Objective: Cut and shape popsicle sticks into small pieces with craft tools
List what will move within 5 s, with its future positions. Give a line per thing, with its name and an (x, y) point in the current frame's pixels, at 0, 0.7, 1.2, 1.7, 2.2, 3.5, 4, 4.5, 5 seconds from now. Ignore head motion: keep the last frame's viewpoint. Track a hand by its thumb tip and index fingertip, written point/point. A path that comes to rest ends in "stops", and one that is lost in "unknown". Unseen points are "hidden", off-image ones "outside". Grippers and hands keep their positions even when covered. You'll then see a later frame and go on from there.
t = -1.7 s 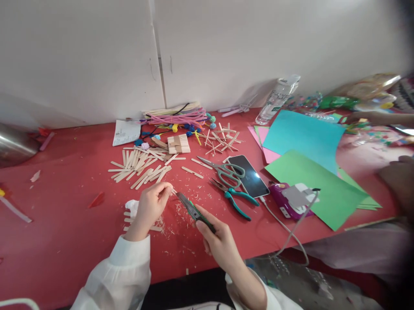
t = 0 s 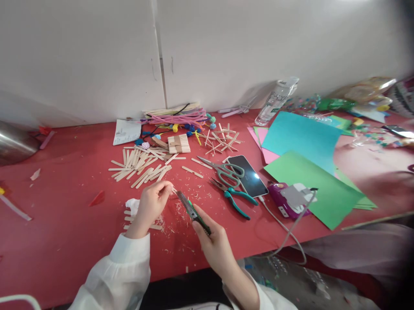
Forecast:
green and black utility knife: (193, 214) (190, 210) (191, 211) (207, 201) (199, 198) (195, 206) (201, 203) (206, 197) (204, 198)
wooden popsicle stick: (175, 191) (177, 193) (177, 193) (178, 196) (185, 205) (178, 184) (176, 185) (190, 204) (184, 199)
left hand: (171, 185)/(173, 191) (172, 186)/(174, 192) (172, 186)/(174, 192) (167, 184)/(170, 191) (179, 196)/(181, 199) (164, 182)/(164, 182) (168, 184)/(169, 183) (181, 198)/(184, 203) (177, 192)/(178, 195)
right hand: (195, 220)/(191, 206) (201, 224)/(190, 208) (202, 225)/(191, 209) (203, 209)/(201, 206) (193, 208)/(194, 204) (198, 215)/(194, 201) (202, 211)/(200, 198) (200, 203)/(202, 198) (196, 208)/(199, 197)

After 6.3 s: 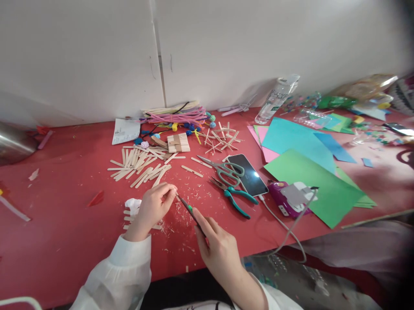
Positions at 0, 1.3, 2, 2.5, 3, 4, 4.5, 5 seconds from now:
left hand: (174, 189)/(177, 194) (174, 190)/(176, 193) (172, 188)/(175, 192) (173, 189)/(176, 194) (172, 188)/(175, 193) (173, 188)/(175, 192) (167, 184)/(169, 187) (169, 185)/(171, 188)

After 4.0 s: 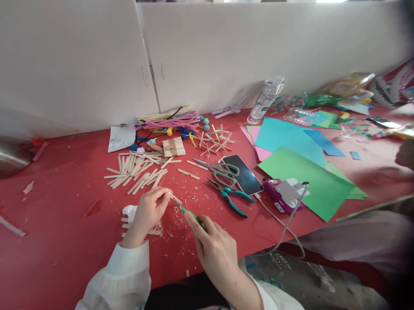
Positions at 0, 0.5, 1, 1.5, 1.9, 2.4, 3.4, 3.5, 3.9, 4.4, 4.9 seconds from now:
green and black utility knife: (193, 218) (191, 217) (189, 215) (188, 215) (186, 213) (191, 213) (194, 212) stops
wooden popsicle stick: (175, 199) (170, 197) (171, 196) (171, 197) (172, 197) (169, 197) (165, 190) (166, 192) stops
left hand: (169, 192)/(172, 196) (164, 189)/(166, 192) (165, 190)/(168, 192) (166, 190)/(169, 193) (167, 191)/(170, 194) (163, 189)/(165, 192) stops
right hand: (204, 233)/(186, 214) (199, 227)/(190, 211) (196, 223)/(187, 209) (196, 224)/(186, 209) (196, 224)/(184, 208) (204, 226)/(188, 210) (199, 220)/(190, 205) stops

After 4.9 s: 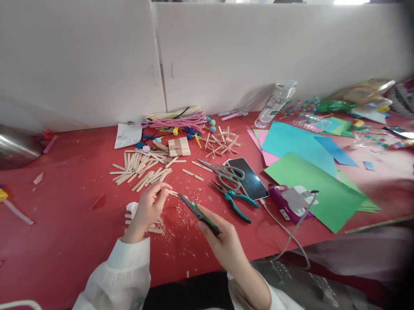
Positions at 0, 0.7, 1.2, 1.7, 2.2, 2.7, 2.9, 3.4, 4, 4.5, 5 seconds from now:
green and black utility knife: (199, 214) (189, 213) (198, 176) (187, 189) (189, 192) (187, 196) (185, 196) (182, 197) stops
wooden popsicle stick: (172, 193) (173, 195) (167, 182) stops
left hand: (167, 188)/(170, 190) (170, 189)/(176, 188) (163, 174)/(168, 173) (161, 174)/(165, 171) (165, 175)/(170, 170) (164, 177)/(167, 171) (163, 177)/(164, 172) (163, 177)/(164, 177) stops
right hand: (202, 222)/(196, 207) (199, 225)/(188, 210) (201, 184)/(195, 176) (194, 195)/(185, 188) (195, 197)/(186, 188) (193, 200)/(184, 190) (194, 204)/(183, 192) (193, 207)/(181, 193) stops

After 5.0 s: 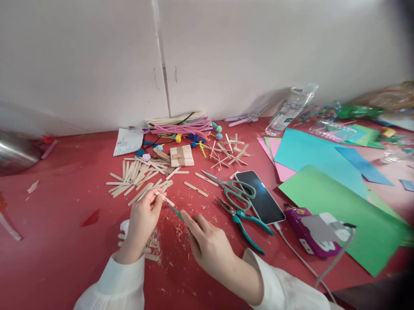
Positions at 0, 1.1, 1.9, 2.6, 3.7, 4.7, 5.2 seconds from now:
green and black utility knife: (182, 219) (199, 211) (198, 188) (194, 184) (186, 206) stops
wooden popsicle stick: (166, 199) (171, 201) (182, 204) (180, 202) (150, 197) (154, 201) (150, 199)
left hand: (161, 195)/(163, 193) (165, 192)/(164, 193) (176, 204)/(173, 210) (175, 205)/(169, 207) (149, 202)/(150, 201) (152, 204)/(152, 204) (145, 197)/(146, 199)
right hand: (193, 231)/(181, 213) (197, 217)/(193, 202) (191, 198)/(195, 203) (186, 193)/(188, 194) (189, 215)/(180, 202) (190, 216)/(182, 204) (188, 216)/(183, 209)

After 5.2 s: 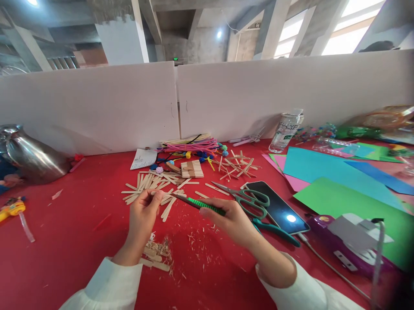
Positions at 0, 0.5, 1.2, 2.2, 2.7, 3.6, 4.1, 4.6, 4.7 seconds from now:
green and black utility knife: (199, 204) (198, 215) (198, 213) (195, 214) (197, 214) (195, 215) (203, 204) (199, 213) (198, 214)
wooden popsicle stick: (165, 195) (170, 210) (173, 208) (174, 208) (174, 208) (174, 209) (171, 199) (168, 201) (168, 203)
left hand: (162, 191)/(161, 196) (166, 197)/(166, 205) (171, 193)/(171, 202) (173, 193)/(173, 199) (171, 193)/(171, 200) (167, 196)/(167, 203) (161, 191)/(161, 197) (157, 192)/(158, 198) (159, 194)/(159, 201)
right hand: (201, 209)/(196, 207) (201, 220)/(194, 214) (203, 218)/(194, 211) (201, 220)/(193, 211) (201, 220)/(193, 213) (201, 221)/(192, 214) (205, 212)/(200, 206) (204, 219)/(194, 211) (203, 220)/(193, 213)

